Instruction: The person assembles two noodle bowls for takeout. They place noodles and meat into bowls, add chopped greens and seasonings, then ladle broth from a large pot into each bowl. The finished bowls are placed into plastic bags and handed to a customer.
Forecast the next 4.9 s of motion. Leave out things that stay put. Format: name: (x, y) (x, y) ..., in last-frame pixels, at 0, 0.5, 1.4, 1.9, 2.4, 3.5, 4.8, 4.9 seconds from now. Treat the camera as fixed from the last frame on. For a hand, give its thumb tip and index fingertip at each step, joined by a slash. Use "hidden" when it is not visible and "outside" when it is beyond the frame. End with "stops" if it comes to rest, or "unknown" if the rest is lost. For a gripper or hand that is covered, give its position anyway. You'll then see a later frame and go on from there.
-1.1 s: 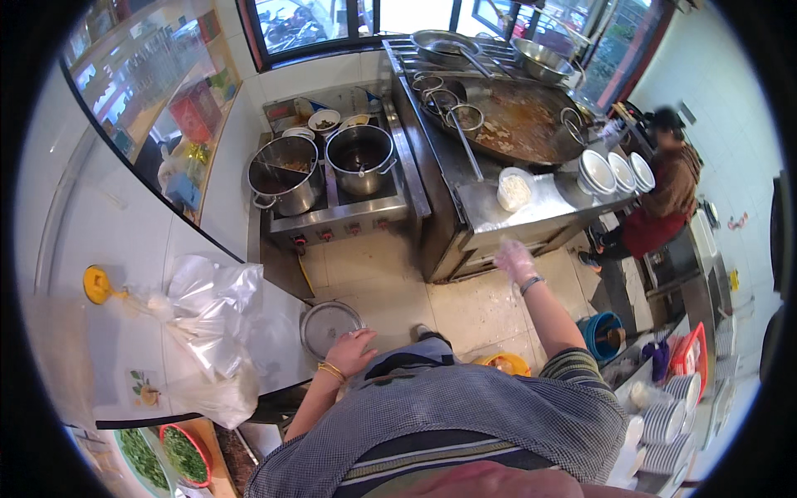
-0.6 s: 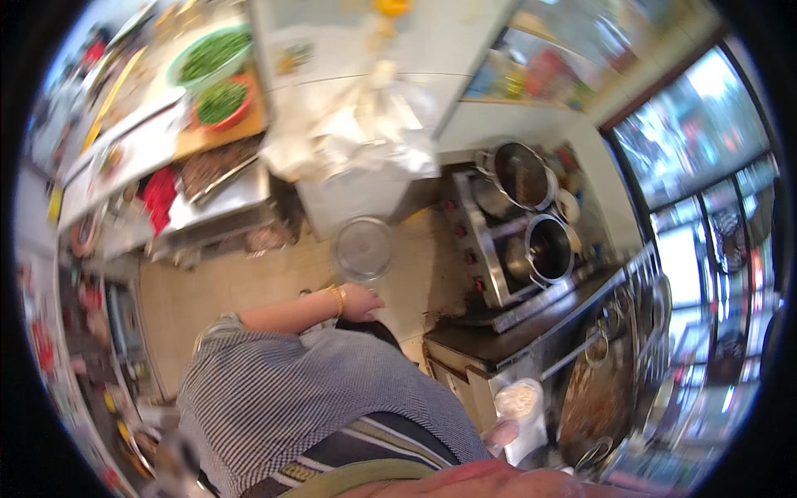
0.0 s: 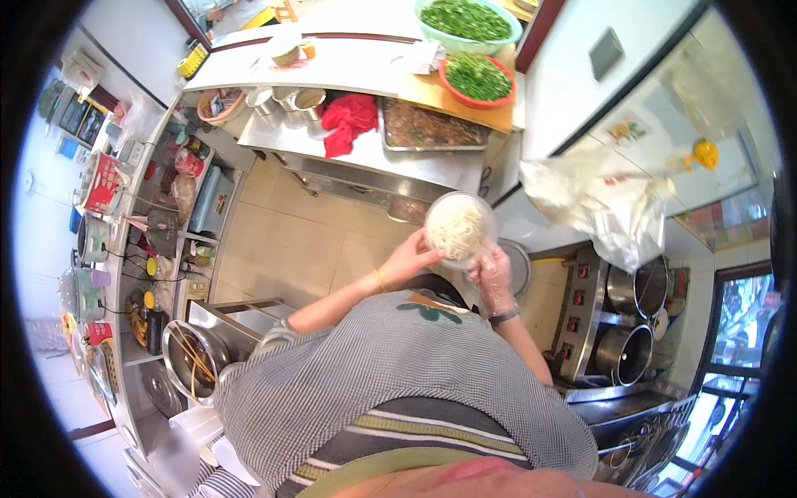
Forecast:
clear plastic bowl of noodles: (460, 229) (328, 168) (325, 96) (323, 76) (338, 81) (340, 70) (335, 60) (335, 60)
handful of sliced meat: hidden hidden hidden (379, 144) (346, 74) (340, 71) (346, 76) (346, 76)
left hand: (445, 254)/(442, 233) (318, 204)/(325, 197) (305, 118)/(313, 118) (307, 90)/(322, 91) (326, 92)/(337, 96) (326, 83)/(339, 86) (325, 74)/(339, 77) (325, 74)/(339, 77)
right hand: (481, 253)/(476, 241) (396, 153)/(394, 149) (381, 137)/(385, 134) (389, 134)/(393, 135) (345, 76)/(356, 67) (349, 72)/(356, 66) (359, 57)/(363, 55) (358, 56)/(362, 53)

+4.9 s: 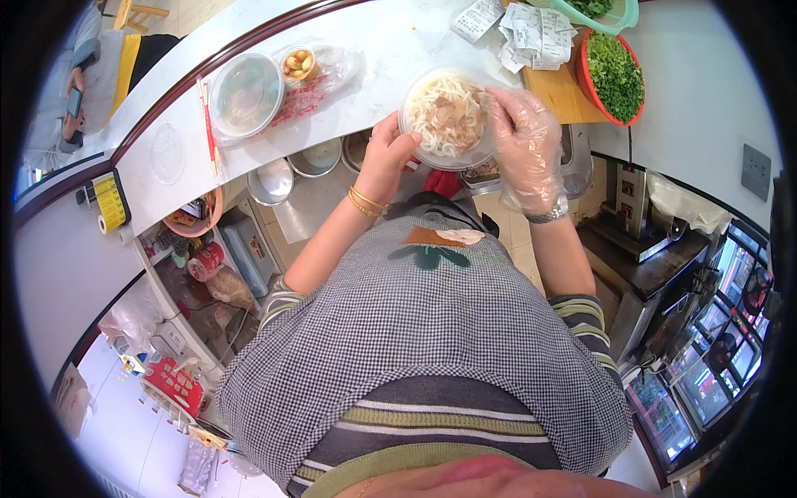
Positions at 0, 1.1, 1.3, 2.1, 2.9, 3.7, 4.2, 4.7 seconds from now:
clear plastic bowl of noodles: (451, 118) (459, 116) (454, 115) (499, 71) (500, 52) (338, 213) (317, 218) (324, 204)
handful of sliced meat: (457, 121) (461, 115) (456, 111) (500, 70) (502, 51) (347, 217) (323, 225) (331, 211)
handful of chopped greens: hidden hidden hidden hidden outside (336, 207) (317, 213) (326, 198)
left hand: (418, 132)/(426, 112) (417, 131)/(425, 115) (411, 128)/(415, 106) (468, 87)/(467, 71) (472, 61)/(468, 61) (319, 245)/(318, 221) (299, 248)/(299, 226) (303, 231)/(301, 208)
right hand: (496, 104)/(495, 89) (532, 80)/(531, 57) (586, 4)/outside (544, 6)/outside outside (365, 163)/(357, 143) (411, 161)/(421, 155) (416, 163)/(415, 157)

